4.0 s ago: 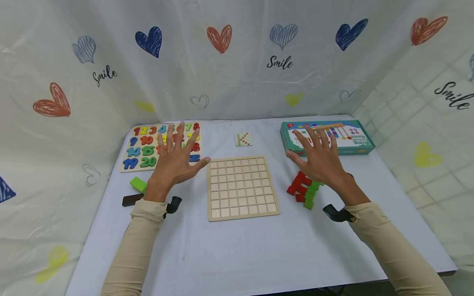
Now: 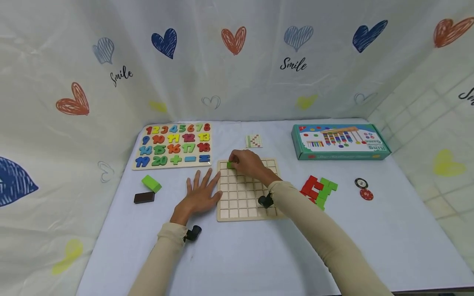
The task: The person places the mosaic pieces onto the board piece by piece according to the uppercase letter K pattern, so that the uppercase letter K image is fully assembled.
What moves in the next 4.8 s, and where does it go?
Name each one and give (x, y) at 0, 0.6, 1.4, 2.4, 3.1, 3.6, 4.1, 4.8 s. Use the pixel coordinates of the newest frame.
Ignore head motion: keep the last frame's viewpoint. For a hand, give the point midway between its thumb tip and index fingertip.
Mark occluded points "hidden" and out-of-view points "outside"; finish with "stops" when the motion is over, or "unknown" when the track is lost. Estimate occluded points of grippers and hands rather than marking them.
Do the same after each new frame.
green square mosaic tile: (334, 186) (334, 186) (334, 186) (334, 186) (332, 183) (332, 182) (317, 173) (244, 168)
right hand: (237, 164) (238, 164) (250, 162) (336, 186) (336, 186) (339, 184) (324, 173) (252, 167)

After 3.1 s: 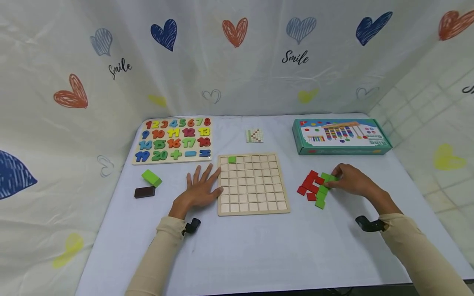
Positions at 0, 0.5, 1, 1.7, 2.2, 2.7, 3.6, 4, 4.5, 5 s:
green square mosaic tile: (333, 178) (334, 177) (319, 168) (245, 163) (232, 167) stops
right hand: (337, 181) (340, 179) (325, 168) (253, 163) (239, 165) (239, 168) (279, 163) (321, 173) (331, 180) (332, 177)

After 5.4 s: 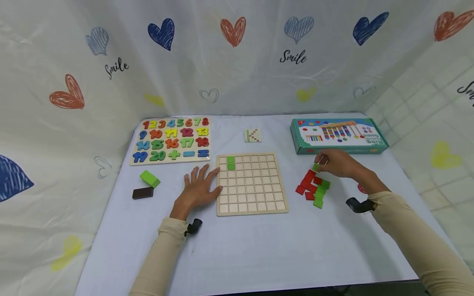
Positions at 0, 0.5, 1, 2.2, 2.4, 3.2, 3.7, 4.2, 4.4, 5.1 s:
green square mosaic tile: (316, 167) (278, 163) (234, 170) (231, 174) stops
green square mosaic tile: (326, 184) (326, 184) (326, 184) (326, 184) (326, 184) (326, 184) (323, 182) (323, 183) (323, 183) (267, 161)
right hand: (323, 168) (286, 162) (242, 169) (242, 174) (250, 172) (328, 181) (331, 186) (330, 184) (329, 182) (272, 163)

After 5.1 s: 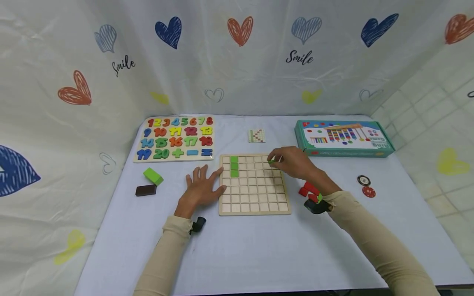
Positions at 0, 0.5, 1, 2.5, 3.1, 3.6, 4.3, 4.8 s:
green square mosaic tile: (271, 162) (234, 181) stops
green square mosaic tile: (325, 192) (325, 192) (325, 192) (326, 192) (326, 192) (325, 190) (251, 184) (235, 189)
right hand: (277, 164) (241, 179) (241, 182) (334, 196) (334, 196) (332, 189) (260, 184) (243, 189)

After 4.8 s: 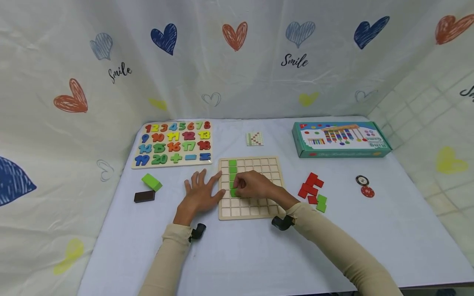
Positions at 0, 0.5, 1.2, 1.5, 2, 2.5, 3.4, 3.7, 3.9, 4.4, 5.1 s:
green square mosaic tile: (322, 200) (322, 200) (322, 200) (322, 200) (322, 200) (322, 200) (321, 197) (322, 197) (321, 196) (279, 190) (234, 202)
right hand: (242, 192) (241, 192) (241, 195) (247, 191) (290, 187) (327, 203) (328, 201) (332, 199) (329, 197) (286, 192) (241, 202)

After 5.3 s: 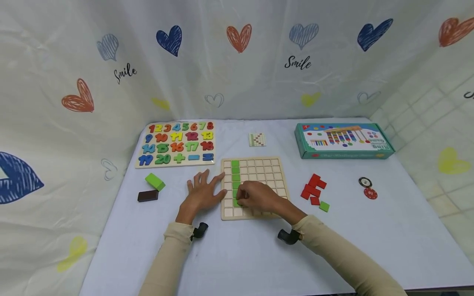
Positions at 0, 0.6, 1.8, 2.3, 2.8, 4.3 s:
green square mosaic tile: (324, 206) (324, 206) (324, 206) (324, 205) (324, 204) (242, 203)
right hand: (244, 203) (248, 201) (329, 204) (331, 207) (330, 207) (251, 204)

